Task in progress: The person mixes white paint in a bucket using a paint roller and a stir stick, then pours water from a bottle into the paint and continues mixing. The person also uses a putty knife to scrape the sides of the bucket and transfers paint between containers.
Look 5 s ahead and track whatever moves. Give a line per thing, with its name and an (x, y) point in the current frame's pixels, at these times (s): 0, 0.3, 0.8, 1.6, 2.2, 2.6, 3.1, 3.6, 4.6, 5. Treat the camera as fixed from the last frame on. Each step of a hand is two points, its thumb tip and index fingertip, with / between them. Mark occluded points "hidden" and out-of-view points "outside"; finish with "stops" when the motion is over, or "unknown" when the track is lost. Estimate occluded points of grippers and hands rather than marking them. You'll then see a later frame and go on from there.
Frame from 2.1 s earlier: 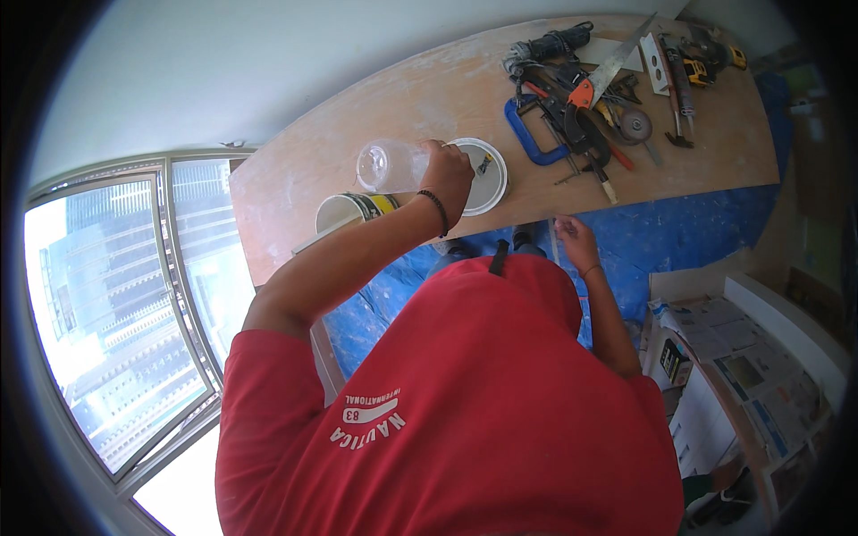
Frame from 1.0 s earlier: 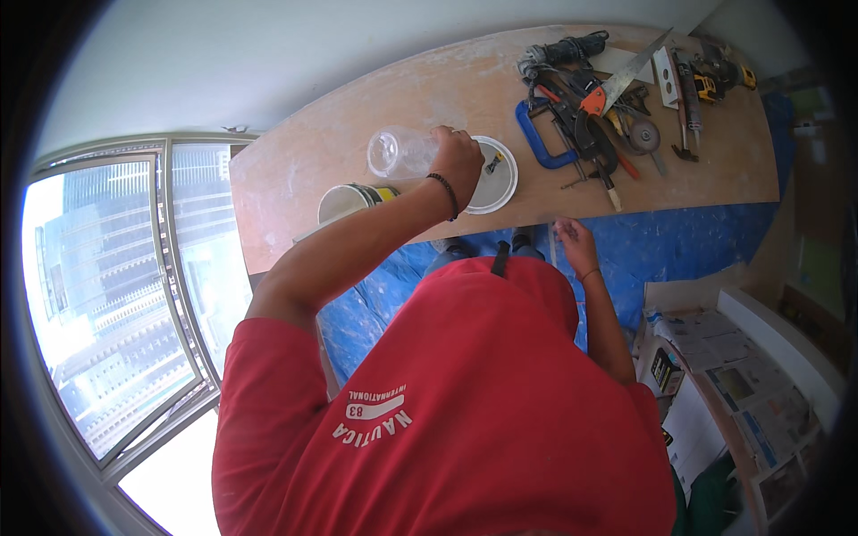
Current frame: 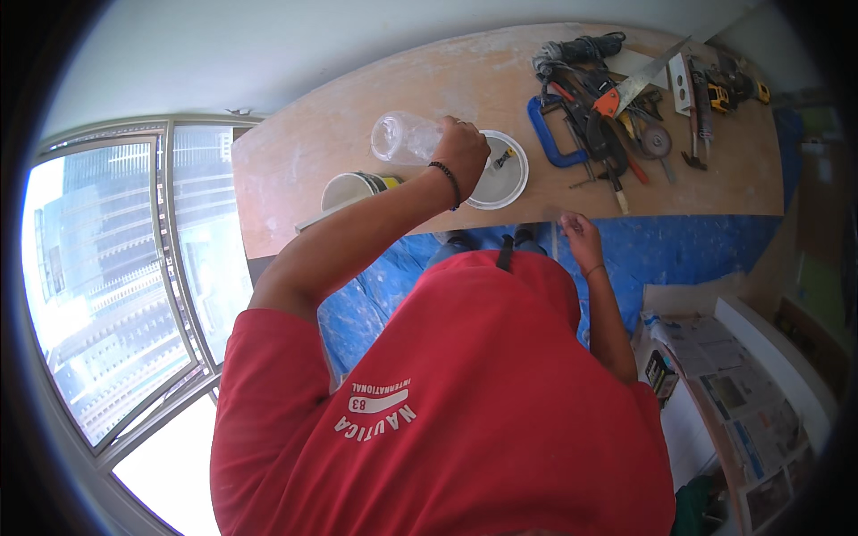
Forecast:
clear plastic water bottle: (417, 142) (403, 142) (412, 140) (396, 83) stops
paintbrush with dark handle: (503, 158) (503, 158) (503, 158) (503, 158) (503, 158) (510, 164) (520, 171) (531, 180) (515, 127) (514, 127)
left hand: (469, 173)/(464, 151) (437, 166)/(442, 139) (413, 159)/(427, 122) (420, 89)/(390, 73) (448, 186)/(443, 162) (464, 199)/(461, 182) (456, 187)/(445, 175) (465, 170)/(452, 168) (463, 169)/(462, 172) (460, 167)/(462, 166)
right hand: (562, 216)/(561, 215) (565, 217)/(563, 217) (561, 222)/(562, 221) (527, 297)/(532, 294) (498, 197)/(501, 187) (503, 166)/(506, 167) (484, 176)/(486, 172) (545, 212)/(552, 205) (523, 158)/(523, 152) (521, 158)/(523, 150)

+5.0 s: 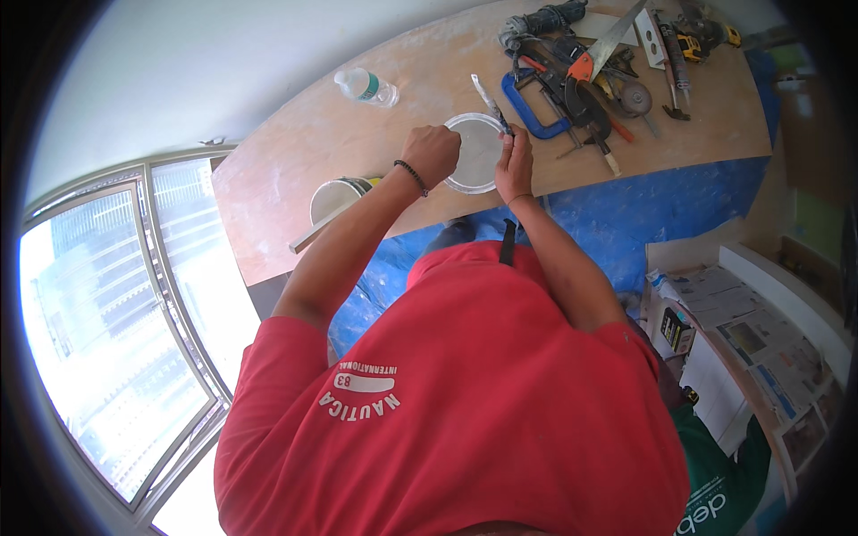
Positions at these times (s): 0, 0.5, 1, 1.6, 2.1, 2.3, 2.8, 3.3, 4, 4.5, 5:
paintbrush with dark handle: (492, 106) (501, 103) (496, 104) (496, 105) (497, 104) (497, 103) (497, 105) (495, 104) (499, 100) (523, 98) (392, 130)
left hand: (445, 154)/(447, 154) (444, 156)/(442, 156) (448, 158)/(444, 159) (463, 168)/(455, 167) (462, 178)/(459, 177) (459, 167)/(456, 167) (454, 163)/(451, 164) (453, 166)/(450, 169) (427, 222)/(417, 215) (436, 241)/(426, 236) (441, 230)/(434, 230)
right hand: (504, 136)/(505, 127) (506, 132)/(507, 122) (503, 133)/(505, 122) (504, 133)/(505, 123) (506, 134)/(506, 123) (505, 134)/(506, 123) (505, 134)/(506, 124) (505, 133)/(505, 123) (507, 129)/(509, 119) (529, 130)/(535, 119) (407, 164)/(415, 156)

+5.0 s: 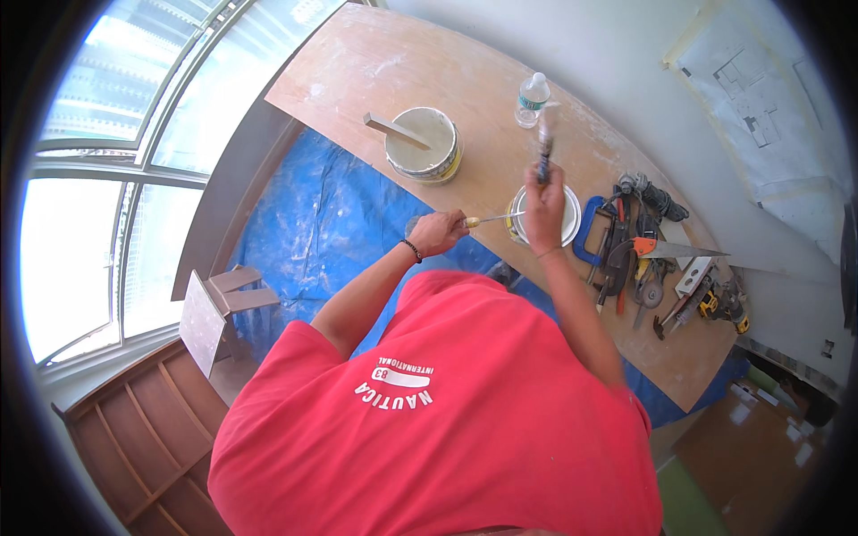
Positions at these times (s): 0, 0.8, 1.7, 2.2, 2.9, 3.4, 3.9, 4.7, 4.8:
small paint roller with yellow-tipped handle: (493, 218) (514, 230) (510, 219) (498, 213) (369, 154) (382, 158) (361, 152) (379, 141) (381, 151)
paintbrush with dark handle: (546, 147) (376, 106) (402, 154) (650, 212) (506, 139) (445, 138) stops
wooden stir stick: (397, 131) (387, 133) (412, 167) (427, 162) stops
left hand: (465, 231)/(458, 225) (477, 235)/(476, 231) (473, 233)/(470, 223) (462, 238)/(458, 231) (362, 193)/(366, 202) (370, 192)/(378, 206) (347, 184)/(354, 199) (369, 175)/(372, 188) (369, 183)/(374, 189)
right hand: (526, 173)/(532, 175) (381, 130)/(396, 124) (428, 178)/(436, 167) (598, 210)/(609, 225) (461, 171)/(482, 177) (418, 178)/(438, 171) stops

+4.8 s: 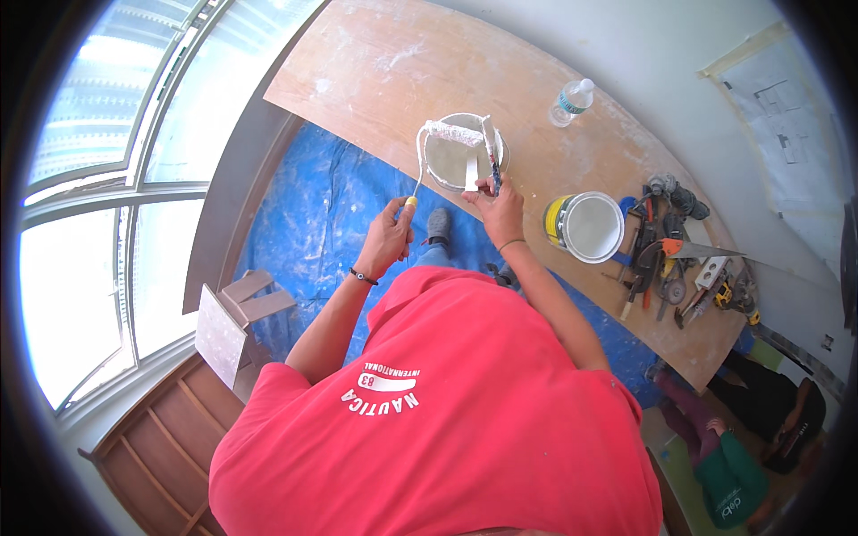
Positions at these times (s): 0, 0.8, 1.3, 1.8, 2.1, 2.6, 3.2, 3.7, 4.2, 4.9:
small paint roller with yellow-tipped handle: (421, 165) (388, 158) (380, 162) (414, 165) (402, 160) (375, 157) (418, 170) (380, 158) (412, 163) (414, 167)
left hand: (413, 203)/(415, 206) (378, 192)/(380, 186) (373, 205)/(374, 196) (402, 200)/(403, 195) (394, 194)/(395, 190) (368, 194)/(372, 189) (407, 198)/(405, 193) (370, 189)/(373, 184) (400, 198)/(401, 191) (402, 207)/(405, 199)

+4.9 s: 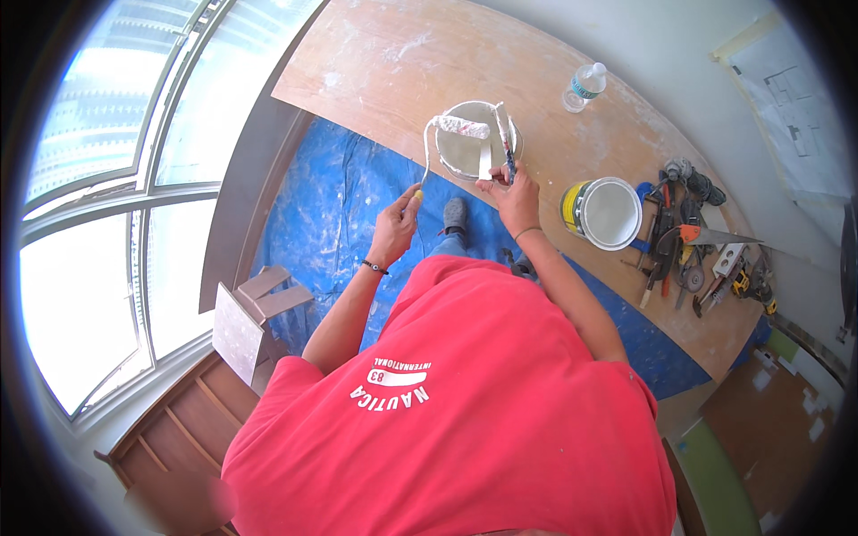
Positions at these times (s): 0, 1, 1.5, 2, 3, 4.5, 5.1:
small paint roller with yellow-tipped handle: (428, 157) (418, 162) (419, 158) (401, 155) (415, 139) (379, 147) (566, 175)
paintbrush with dark handle: (505, 142) (505, 141) (507, 141) (505, 141) (503, 142) (505, 143) (651, 263)
left hand: (418, 197)/(420, 189) (407, 204)/(407, 194) (408, 202)/(409, 192) (390, 198)/(390, 189) (407, 184)/(408, 178) (372, 188)/(375, 180) (506, 207)/(519, 182)
right hand: (477, 182)/(496, 176) (478, 180)/(498, 172) (479, 181)/(499, 175) (477, 181)/(497, 174) (476, 181)/(497, 175) (477, 181)/(499, 176) (618, 246)/(618, 254)

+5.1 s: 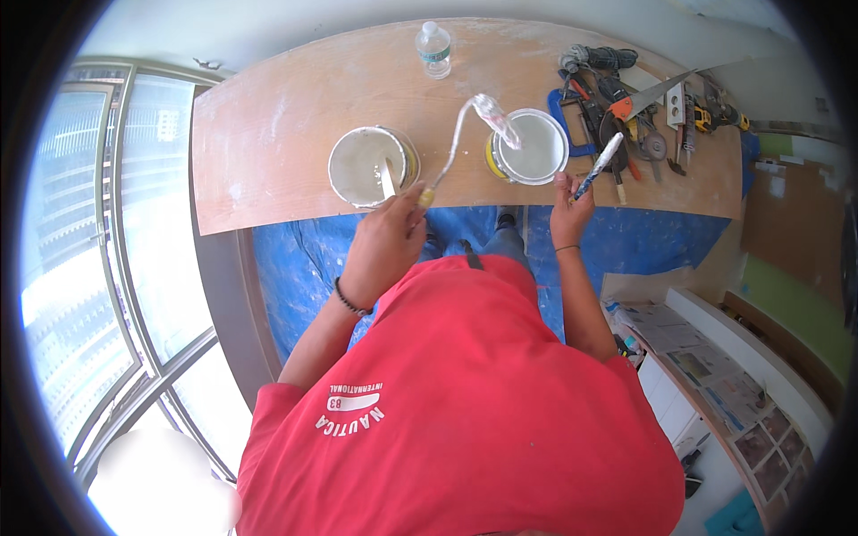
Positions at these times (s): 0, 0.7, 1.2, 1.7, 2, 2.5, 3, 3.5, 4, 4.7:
small paint roller with yellow-tipped handle: (453, 151) (517, 149) (519, 142) hidden hidden hidden hidden hidden hidden hidden
paintbrush with dark handle: (598, 166) (567, 118) (561, 111) (564, 110) stops
left hand: (419, 217)/(417, 188) (502, 144)/(496, 148) (508, 140)/(497, 138) (513, 137)/(504, 136) (514, 138)/(508, 136) (514, 133)/(507, 132) (512, 140)/(505, 139) (516, 139)/(507, 138) (512, 143)/(506, 142) (510, 150)/(504, 149)
right hand: (556, 172)/(562, 178) (553, 146)/(562, 142) (553, 136)/(565, 127) (556, 136)/(567, 130) (557, 137)/(564, 134) stops

